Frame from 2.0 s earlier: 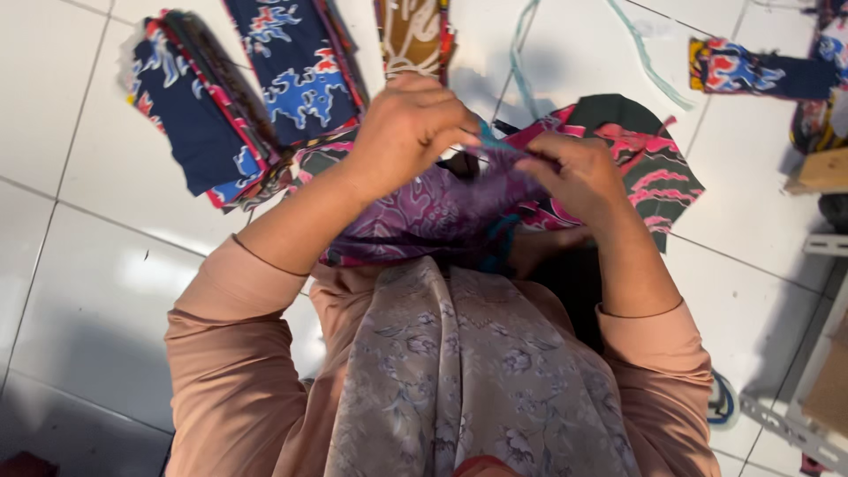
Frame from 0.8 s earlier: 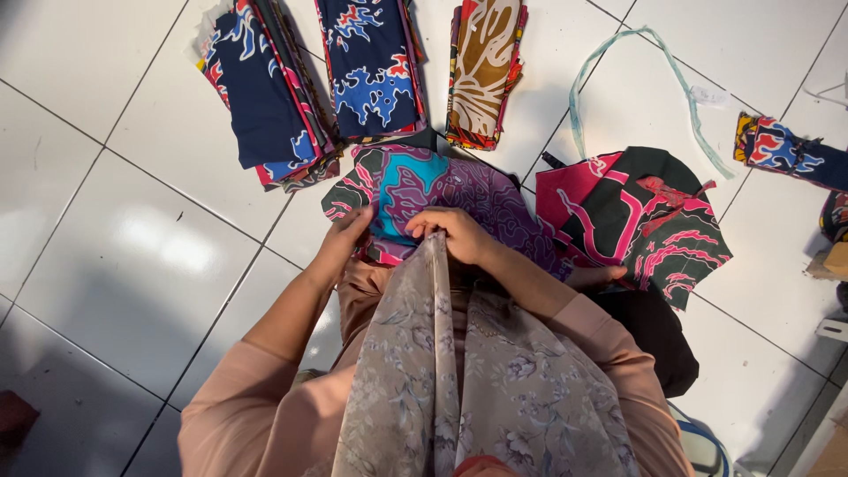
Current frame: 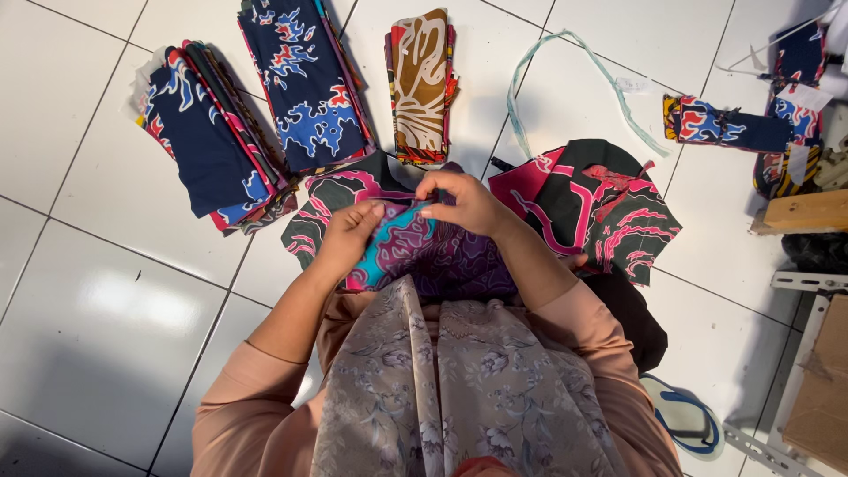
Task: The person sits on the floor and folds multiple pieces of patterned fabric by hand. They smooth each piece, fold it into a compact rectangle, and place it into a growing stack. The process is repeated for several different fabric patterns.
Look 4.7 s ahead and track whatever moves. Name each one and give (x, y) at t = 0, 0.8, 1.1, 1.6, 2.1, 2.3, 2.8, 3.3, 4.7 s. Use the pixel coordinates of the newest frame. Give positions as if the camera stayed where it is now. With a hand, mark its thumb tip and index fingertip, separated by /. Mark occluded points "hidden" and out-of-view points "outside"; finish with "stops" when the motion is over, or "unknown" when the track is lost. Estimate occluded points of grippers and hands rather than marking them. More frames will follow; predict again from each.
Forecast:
purple and turquoise patterned fabric: (431, 245) (442, 238) (489, 226) (549, 212) (507, 252) (493, 225) (510, 174) (520, 192) (468, 144)
left hand: (382, 210)/(394, 218) (410, 218)/(408, 198) (429, 248)/(422, 222) (436, 192)/(419, 169) (495, 216)/(516, 215) (461, 193)/(487, 195) (391, 165)/(402, 164) (367, 170)/(397, 157) (317, 201)/(317, 184)
right hand: (424, 215)/(423, 202) (440, 196)/(435, 171) (506, 166)/(506, 163) (647, 155)/(656, 153) (597, 116)/(581, 108) (603, 163)/(565, 159) (603, 169)/(610, 141) (635, 194)/(627, 188) (554, 179)/(552, 161)

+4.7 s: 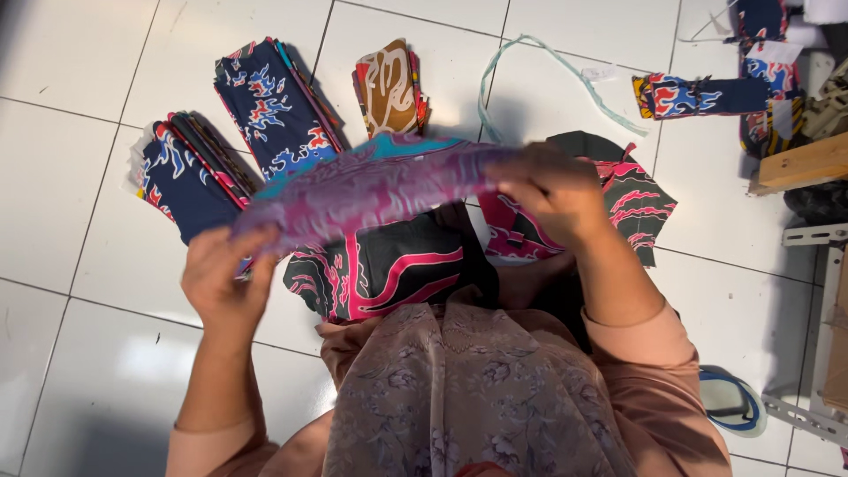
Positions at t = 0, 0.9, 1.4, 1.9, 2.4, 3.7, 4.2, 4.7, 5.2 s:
purple and turquoise patterned fabric: (378, 186) (399, 259) (401, 121) (370, 115) (384, 117) stops
dark green and pink fabric piece: (596, 196) (596, 196) (596, 196) (596, 196) (580, 191) (480, 237) (374, 243) (344, 263) (294, 274)
left hand: (280, 251)/(273, 236) (361, 267)/(351, 253) (379, 148)/(366, 150) (357, 140)/(332, 116) (320, 295)/(308, 289) (446, 278)/(448, 251) (299, 249)/(258, 265) (287, 327)/(292, 317) (313, 270)/(291, 270)
right hand: (500, 185)/(491, 169) (483, 264)/(469, 255) (506, 232)/(500, 222) (508, 223)/(512, 216) (496, 234)/(507, 216) (437, 284)/(445, 262) (516, 228)/(516, 225) (450, 302)/(445, 296) (327, 275)/(334, 261)

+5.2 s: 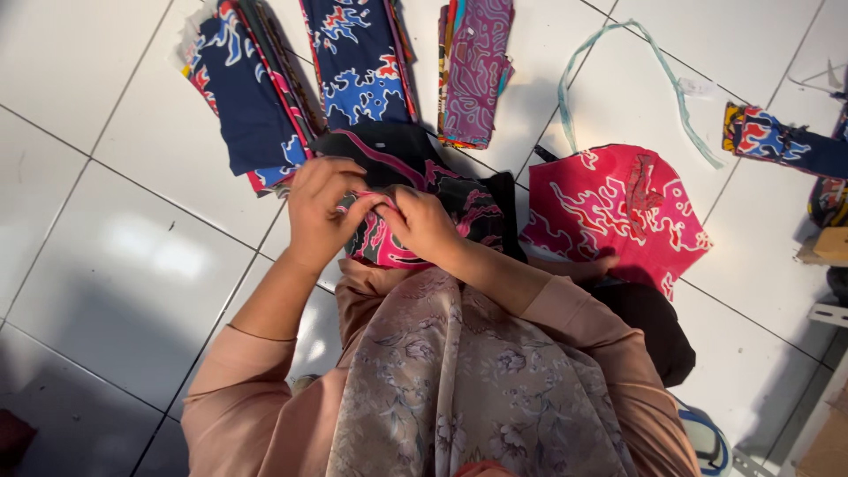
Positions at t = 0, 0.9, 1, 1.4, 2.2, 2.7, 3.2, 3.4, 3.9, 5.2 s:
dark green and pink fabric piece: (404, 186) (396, 193) (395, 195) (405, 200) (437, 198) (511, 207) (606, 168) (602, 216) (475, 213) (522, 158)
dark green and pink fabric piece: (384, 245) (365, 225) (364, 219) (353, 217) (383, 176) (478, 204) hidden hidden hidden hidden
left hand: (369, 197)/(349, 190) (335, 238)/(331, 245) (325, 231)/(321, 239) (340, 223)/(337, 225) (362, 212)/(376, 195) (453, 181)/(436, 143) (481, 154)/(509, 116) (453, 200)/(467, 187) (397, 163)/(412, 158) (365, 135)/(330, 89)
right hand: (375, 208)/(385, 196) (395, 184)/(399, 185) (405, 179)/(407, 178) (369, 215)/(372, 210) (396, 211)/(382, 198) (471, 167)/(494, 151) (648, 137)/(653, 115) (691, 193)/(692, 170) (592, 149)/(538, 143) (637, 179)/(657, 152)

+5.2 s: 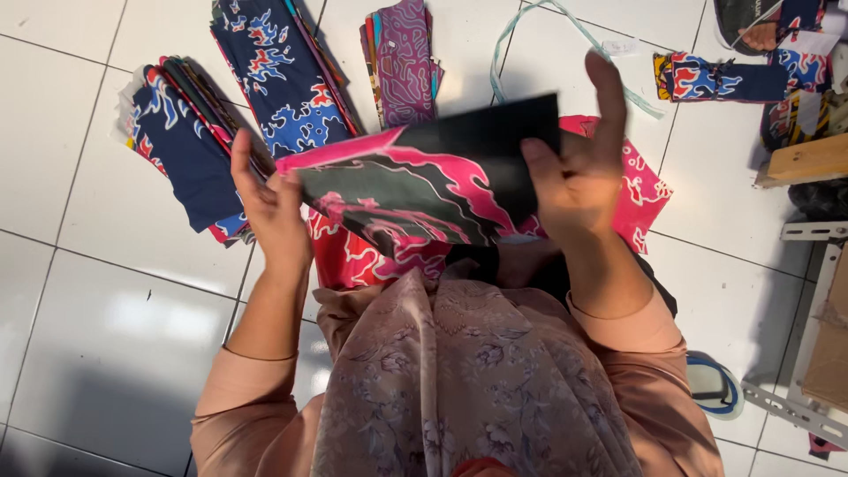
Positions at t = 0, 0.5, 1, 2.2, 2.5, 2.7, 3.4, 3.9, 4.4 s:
dark green and pink fabric piece: (424, 179) (413, 213) (364, 207) (394, 189) (385, 25) (376, 67) (390, 72) stops
pink and red flame-patterned fabric piece: (378, 258) (378, 258) (378, 258) (378, 258) (378, 258) (378, 258) (369, 220) (363, 222) (379, 219)
left hand: (292, 179)/(246, 143) (288, 198)/(251, 156) (254, 251)/(245, 244) (393, 160)/(375, 174) (366, 60)/(364, 71) (376, 94)/(357, 98) (306, 261)/(320, 257) (317, 266)/(315, 263) (307, 260)/(303, 254)
right hand: (544, 170)/(554, 140) (525, 161)/(527, 129) (511, 189)/(518, 177) (489, 229)/(486, 223) (492, 219)/(491, 212) (491, 215)/(491, 208) (439, 218)/(452, 217) (457, 197)/(469, 180) (356, 227)/(359, 231)

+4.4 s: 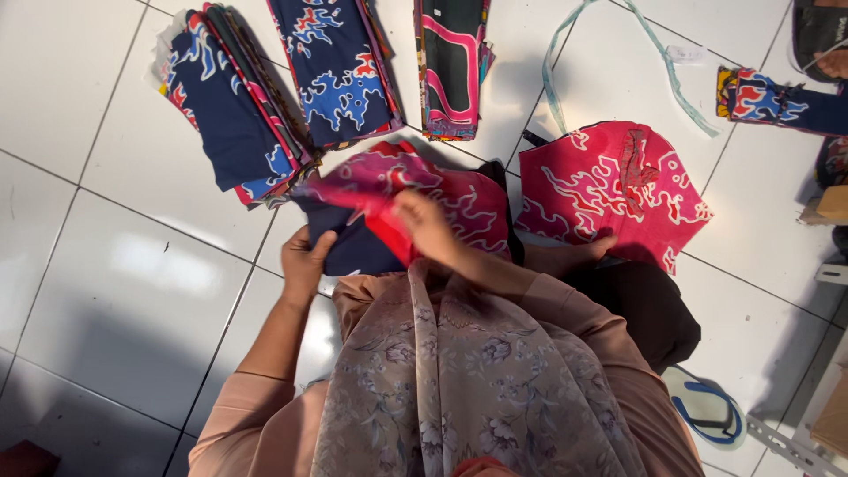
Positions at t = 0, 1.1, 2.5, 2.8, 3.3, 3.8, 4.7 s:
pink and red flame-patterned fabric piece: (613, 188) (613, 188) (623, 168) (628, 164) (643, 163) (720, 149) (450, 207)
pink and red flame-patterned fabric piece: (424, 201) (430, 206) (388, 200) (388, 200) (388, 200) (416, 207) (454, 224)
narrow red fabric strip: (633, 170) (633, 170) (633, 170) (633, 170) (690, 170) (773, 171) (762, 161)
left hand: (334, 233)/(331, 227) (405, 197)/(400, 176) (525, 186)/(517, 195) (530, 190)/(518, 198) (509, 177)/(506, 187) (391, 238)/(358, 190) (442, 209)/(423, 154)
right hand: (390, 206)/(392, 211) (519, 207)/(521, 203) (559, 186)/(557, 189) (540, 200)/(548, 193) (707, 173)/(701, 171) (689, 158)/(719, 133) (459, 207)/(454, 197)

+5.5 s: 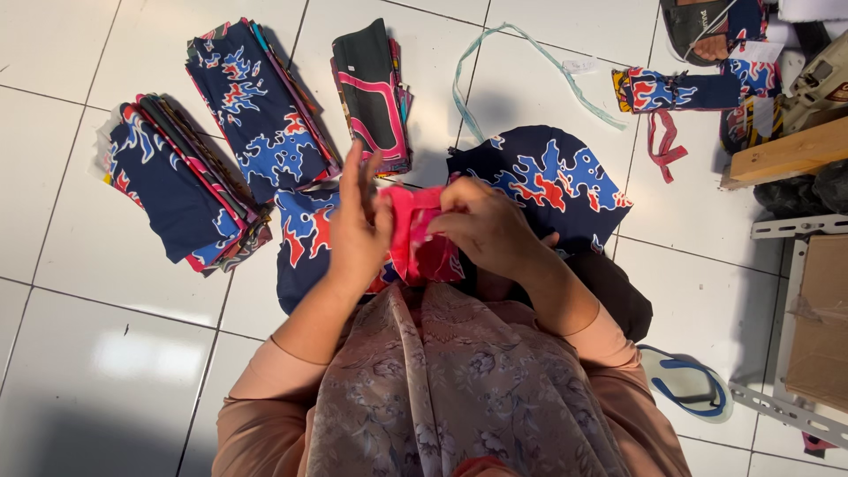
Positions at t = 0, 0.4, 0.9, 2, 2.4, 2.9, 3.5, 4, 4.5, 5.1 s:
pink and red flame-patterned fabric piece: (421, 236) (429, 242) (432, 224) (477, 200) (437, 212) (322, 138) (450, 148) (438, 183) (453, 194) (410, 237)
pink and red flame-patterned fabric piece: (424, 252) (429, 256) (429, 238) (460, 210) (420, 217) (307, 140) (442, 157) (430, 191) (445, 199) (405, 241)
left hand: (383, 200)/(349, 144) (405, 213)/(378, 153) (410, 194)/(431, 148) (478, 154)/(467, 151) (440, 156)/(424, 157) (119, 49)/(147, 75) (330, 82)/(327, 91) (445, 155)/(454, 144) (403, 210)/(437, 195) (381, 209)/(378, 207)
right hand: (447, 230)/(440, 225) (421, 208)/(414, 184) (432, 210)/(436, 204) (489, 212)/(497, 194) (456, 226)/(463, 203) (526, 196)/(527, 181) (559, 105)/(564, 113) (448, 221)/(455, 190) (493, 173)/(493, 164) (428, 243)/(425, 223)

